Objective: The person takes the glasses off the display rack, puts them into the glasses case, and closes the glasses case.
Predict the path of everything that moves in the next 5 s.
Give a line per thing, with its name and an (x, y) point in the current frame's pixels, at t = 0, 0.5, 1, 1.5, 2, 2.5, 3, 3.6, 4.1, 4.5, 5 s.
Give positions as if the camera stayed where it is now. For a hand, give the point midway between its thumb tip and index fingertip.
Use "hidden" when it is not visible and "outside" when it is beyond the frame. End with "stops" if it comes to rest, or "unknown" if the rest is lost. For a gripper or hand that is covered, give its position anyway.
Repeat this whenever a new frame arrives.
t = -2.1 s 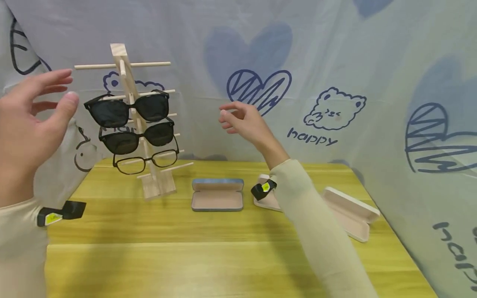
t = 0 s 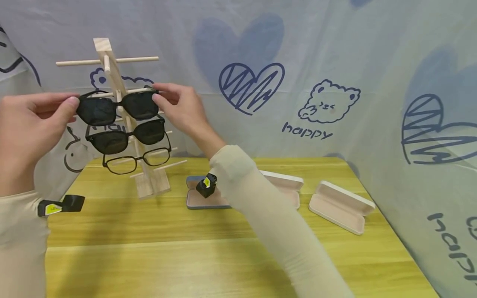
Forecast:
black square sunglasses: (119, 107) (117, 106) (113, 102) (113, 102) (123, 109) (132, 117) (156, 127) (190, 143) (211, 158) (219, 170) (224, 182)
left hand: (82, 99) (80, 96) (72, 90) (69, 88) (80, 95) (87, 105) (119, 120) (155, 135) (178, 152) (188, 163) (196, 176)
right hand: (156, 95) (154, 91) (152, 89) (155, 89) (165, 98) (173, 103) (196, 111) (222, 129) (238, 144) (245, 157) (250, 169)

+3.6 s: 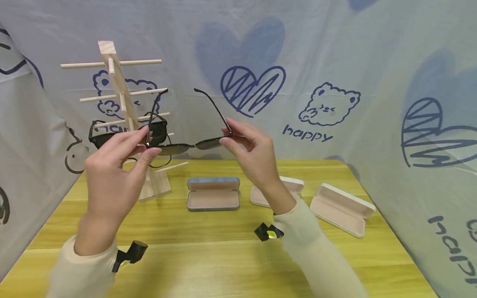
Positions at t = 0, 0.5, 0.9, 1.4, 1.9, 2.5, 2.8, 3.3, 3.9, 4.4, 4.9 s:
black square sunglasses: (192, 147) (212, 161) (220, 173) (225, 185) (228, 194) (230, 199) (233, 200) stops
left hand: (157, 138) (180, 155) (189, 166) (198, 179) (199, 185) (203, 191) stops
right hand: (223, 132) (239, 147) (246, 160) (250, 171) (251, 179) (253, 186) (255, 186) (254, 186) (254, 187) (255, 188) (254, 192)

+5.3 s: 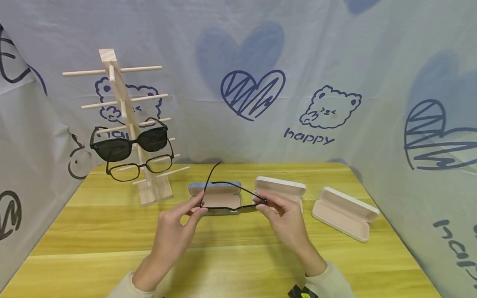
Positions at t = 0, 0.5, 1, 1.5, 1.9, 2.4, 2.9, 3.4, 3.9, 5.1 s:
black square sunglasses: (234, 209) (232, 201) (229, 193) (229, 193) (229, 193) (229, 194) (228, 194) (228, 194) (228, 195) (232, 197)
left hand: (206, 199) (205, 189) (204, 182) (204, 182) (203, 183) (203, 184) (205, 185) (206, 187) (206, 188) (211, 188)
right hand: (254, 197) (253, 189) (247, 183) (248, 184) (247, 185) (247, 185) (246, 184) (247, 183) (248, 184) (252, 184)

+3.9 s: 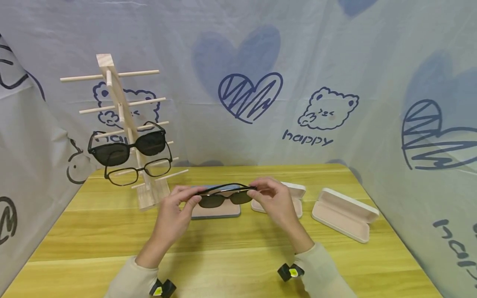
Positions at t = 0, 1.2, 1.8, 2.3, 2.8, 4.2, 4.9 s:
black square sunglasses: (227, 198) (231, 200) (226, 201) (222, 202) (217, 201) (215, 204) (215, 205)
left hand: (205, 191) (210, 192) (202, 193) (199, 193) (195, 193) (195, 196) (194, 198)
right hand: (247, 187) (251, 187) (247, 187) (244, 190) (238, 192) (235, 196) (235, 196)

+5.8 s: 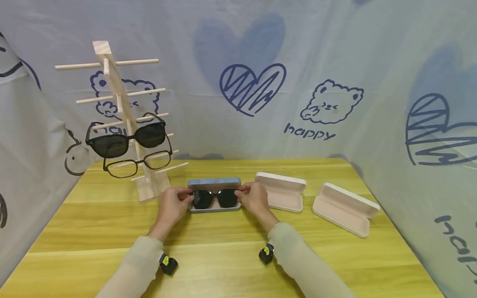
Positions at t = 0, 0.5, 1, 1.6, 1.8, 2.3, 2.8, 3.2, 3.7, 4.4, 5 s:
left hand: (194, 191) (194, 192) (194, 192) (193, 193) (193, 193) (186, 184) (194, 179) (194, 180) (194, 183) (195, 194) (195, 199)
right hand: (234, 189) (234, 190) (233, 190) (233, 193) (233, 193) (239, 187) (236, 178) (234, 178) (234, 182) (235, 193) (233, 197)

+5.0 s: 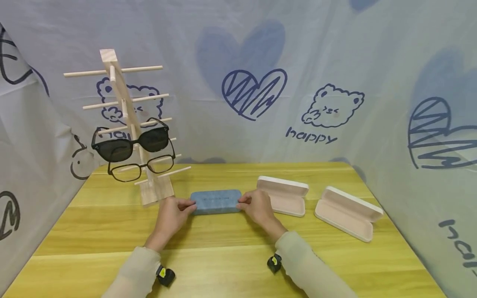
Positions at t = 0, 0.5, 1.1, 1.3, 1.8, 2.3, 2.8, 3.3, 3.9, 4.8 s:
blue glasses case: (216, 202) (217, 198) (218, 191) stops
left hand: (197, 202) (198, 197) (200, 190) (200, 190) (200, 191) (200, 181) (114, 137) (101, 139) (104, 141) (97, 140)
right hand: (235, 200) (235, 196) (235, 190) (235, 190) (236, 190) (231, 165) (209, 143) (179, 131) (164, 129) (163, 124)

